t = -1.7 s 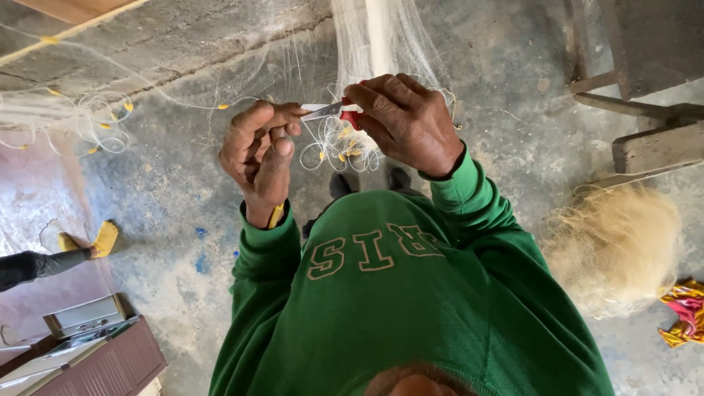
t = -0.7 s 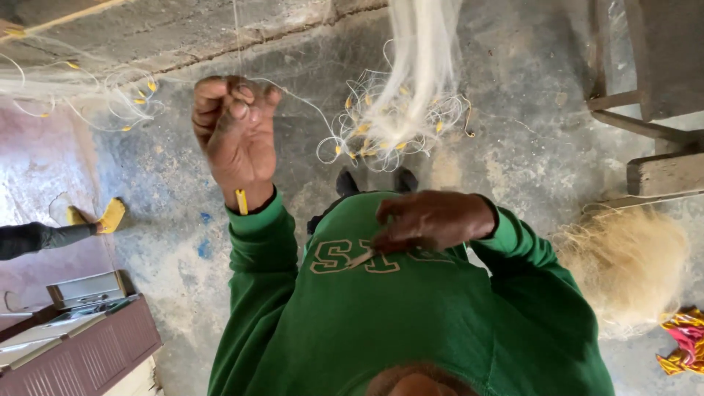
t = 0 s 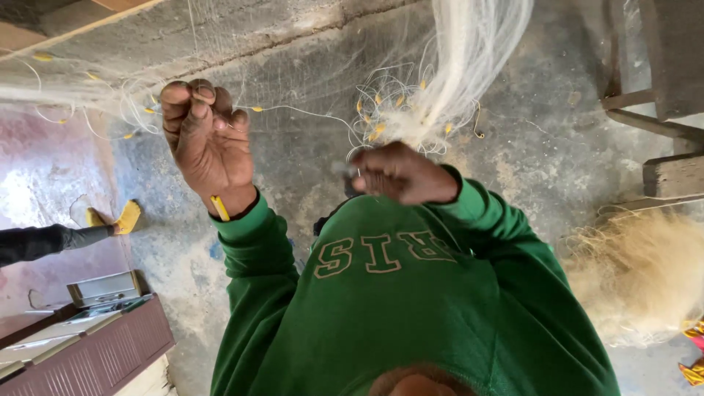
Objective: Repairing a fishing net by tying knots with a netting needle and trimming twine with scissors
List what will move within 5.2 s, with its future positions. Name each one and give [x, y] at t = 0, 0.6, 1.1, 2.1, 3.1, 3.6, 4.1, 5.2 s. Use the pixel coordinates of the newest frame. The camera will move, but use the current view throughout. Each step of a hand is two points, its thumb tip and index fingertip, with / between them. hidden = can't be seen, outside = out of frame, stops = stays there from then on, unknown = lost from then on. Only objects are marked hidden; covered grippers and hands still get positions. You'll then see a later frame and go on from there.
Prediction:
small red-handled scissors: [350, 169] [299, 129] [290, 173] [296, 105] [274, 73] [268, 75] [292, 71] hidden
white fishing net with yellow-beaded line: [445, 77] [451, 73] [451, 81] [471, 79] [460, 67] [461, 67] [446, 70] [436, 83]
left hand: [204, 109]/[185, 92] [214, 111]/[196, 100] [257, 100]/[239, 92] [238, 90]/[217, 129] [249, 85]/[227, 117] [248, 85]/[228, 115] [214, 84]/[209, 89] [268, 72]/[275, 71]
right hand: [356, 185]/[351, 186] [309, 128]/[298, 124] [311, 162]/[295, 155] [305, 111]/[295, 93] [283, 79]/[290, 78] [290, 83]/[283, 75] [301, 79]/[298, 76] [259, 219]/[275, 215]

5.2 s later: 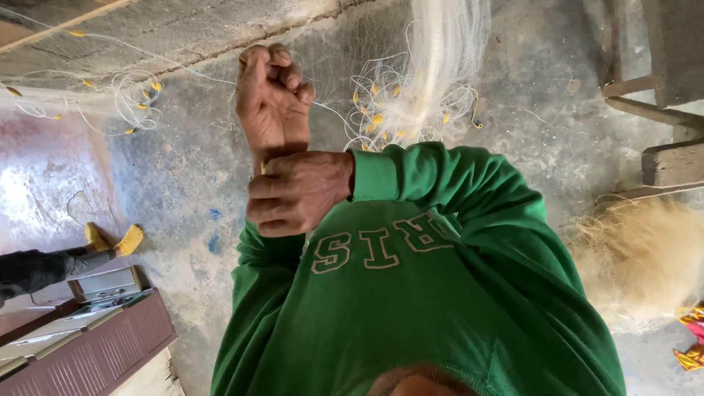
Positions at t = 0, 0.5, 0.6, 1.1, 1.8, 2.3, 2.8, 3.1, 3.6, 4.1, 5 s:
small red-handled scissors: hidden [264, 169] [262, 169] [268, 180] [279, 201] stops
yellow netting needle: [263, 168] [263, 168] [263, 168] [287, 129] [333, 55] [344, 73] [380, 65] [378, 67] [359, 59] [327, 62] [327, 98]
white fishing net with yellow-beaded line: [433, 72] [418, 70] [415, 69] [438, 68] [458, 60] [462, 58] [474, 65] [491, 67] [482, 64] [471, 62] [472, 71]
left hand: [260, 62]/[267, 60] [225, 55]/[240, 56] [231, 56]/[239, 57] [246, 66]/[239, 51] [252, 85]/[237, 67] [236, 87]/[213, 77] [223, 87]/[204, 85] [273, 89]/[263, 91] [281, 88]/[272, 102] [232, 84]/[223, 80] [257, 82]/[263, 80]
right hand: [255, 214]/[271, 209] [285, 162]/[282, 156] [281, 164]/[279, 156] [255, 185]/[261, 186] [343, 66]/[334, 67] [354, 86]/[348, 84] [387, 81]/[373, 90] [386, 86]/[371, 96] [366, 78]/[352, 95] [338, 80]/[326, 97] [345, 108]/[337, 121]

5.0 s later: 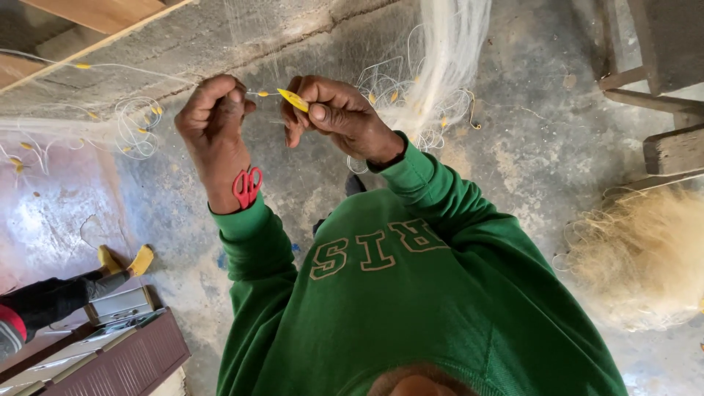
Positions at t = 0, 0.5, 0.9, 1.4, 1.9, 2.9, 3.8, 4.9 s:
yellow netting needle: [296, 101] [300, 78] [337, 89] [248, 113] [240, 110] hidden [287, 112] [403, 58]
white fishing net with yellow-beaded line: [442, 68] [442, 69] [443, 72] [435, 75] [434, 76] [426, 95] [448, 75] [443, 63]
left hand: [236, 94]/[242, 91] [232, 112]/[209, 106] [223, 123]/[201, 116] [262, 147]/[251, 125] [252, 126]/[257, 129] [232, 127]/[240, 130] [257, 118]/[227, 102] [233, 108]/[207, 107]
right hand: [313, 110]/[309, 124] [318, 93]/[310, 100] [348, 105]/[335, 90] [265, 124]/[253, 112] [271, 120]/[242, 102] unknown

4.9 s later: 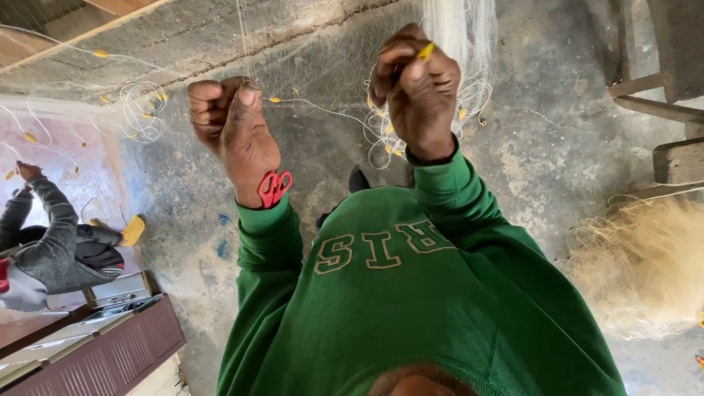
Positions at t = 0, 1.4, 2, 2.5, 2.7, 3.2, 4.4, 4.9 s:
yellow netting needle: [425, 53] [570, 9] [486, 17] [274, 93] [266, 95] [347, 101] [322, 130] [338, 150]
white fishing net with yellow-beaded line: [462, 61] [431, 72] [424, 73] [444, 60] [444, 60] [459, 61] [464, 69] [457, 72]
left hand: [247, 95]/[221, 93] [227, 100]/[203, 103] [236, 101]/[212, 111] [256, 105]/[230, 122] [256, 107]/[231, 123] [248, 95]/[224, 115] [247, 98]/[220, 117] [244, 96]/[210, 105]
right hand: [414, 67]/[383, 62] [559, 26]/[534, 16] [498, 24]/[462, 30] [281, 76]/[289, 85] [279, 90]/[279, 88] [341, 89]/[311, 73] [316, 144]/[304, 136] [335, 161]/[348, 153]

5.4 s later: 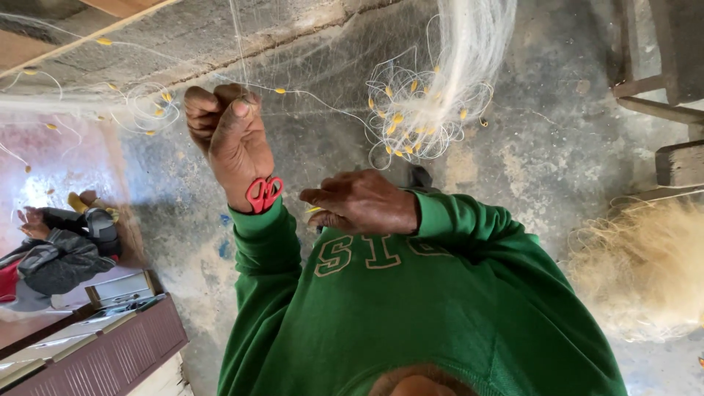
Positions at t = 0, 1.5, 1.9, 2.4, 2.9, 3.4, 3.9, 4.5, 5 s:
yellow netting needle: [315, 209] [293, 84] [322, 101] [422, 117] [366, 133] [260, 90] [252, 89] [282, 147] [252, 81]
white fishing net with yellow-beaded line: [455, 72] [480, 67] [478, 69] [484, 39] [465, 70] [476, 69] [472, 62] [459, 57] [459, 55]
left hand: [246, 102]/[213, 111] [244, 99]/[218, 116] [232, 105]/[212, 119] [221, 106]/[199, 120] [220, 109]/[200, 131] [238, 109]/[216, 124] [239, 104]/[218, 118] [234, 94]/[215, 117] [237, 98]/[215, 116]
right hand: [311, 223]/[301, 197] [298, 87]/[287, 75] [328, 108]/[315, 99] [435, 122]/[424, 115] [350, 132]/[351, 104] [274, 88]/[274, 82] [261, 87]/[265, 77] [277, 145]/[268, 132] [263, 80]/[261, 72]

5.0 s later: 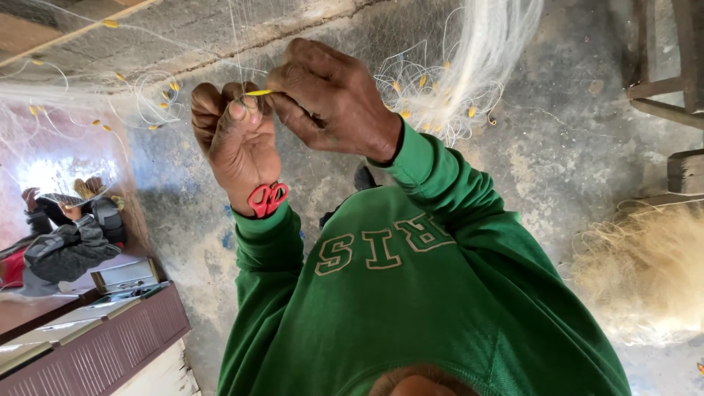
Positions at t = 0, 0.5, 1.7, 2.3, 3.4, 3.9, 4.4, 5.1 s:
yellow netting needle: [262, 92] [271, 94] [336, 258] [258, 286] [240, 163] [316, 128] [292, 128] [264, 128]
white fishing net with yellow-beaded line: [475, 68] [472, 68] [470, 76] [469, 86] [446, 97] [459, 95] [475, 92] [476, 78]
left hand: [246, 107]/[223, 124] [249, 104]/[228, 122] [239, 112]/[211, 127] [230, 151]/[215, 126] [168, 205]/[205, 156] [222, 141]/[224, 143] [244, 122]/[225, 124] [207, 173]/[199, 160]
right hand: [273, 92]/[271, 82] [269, 100]/[266, 89] [325, 251]/[291, 247] [254, 313]/[226, 266] [242, 168]/[260, 150] [326, 126]/[326, 107] outside/[674, 165] [270, 134]/[232, 62]

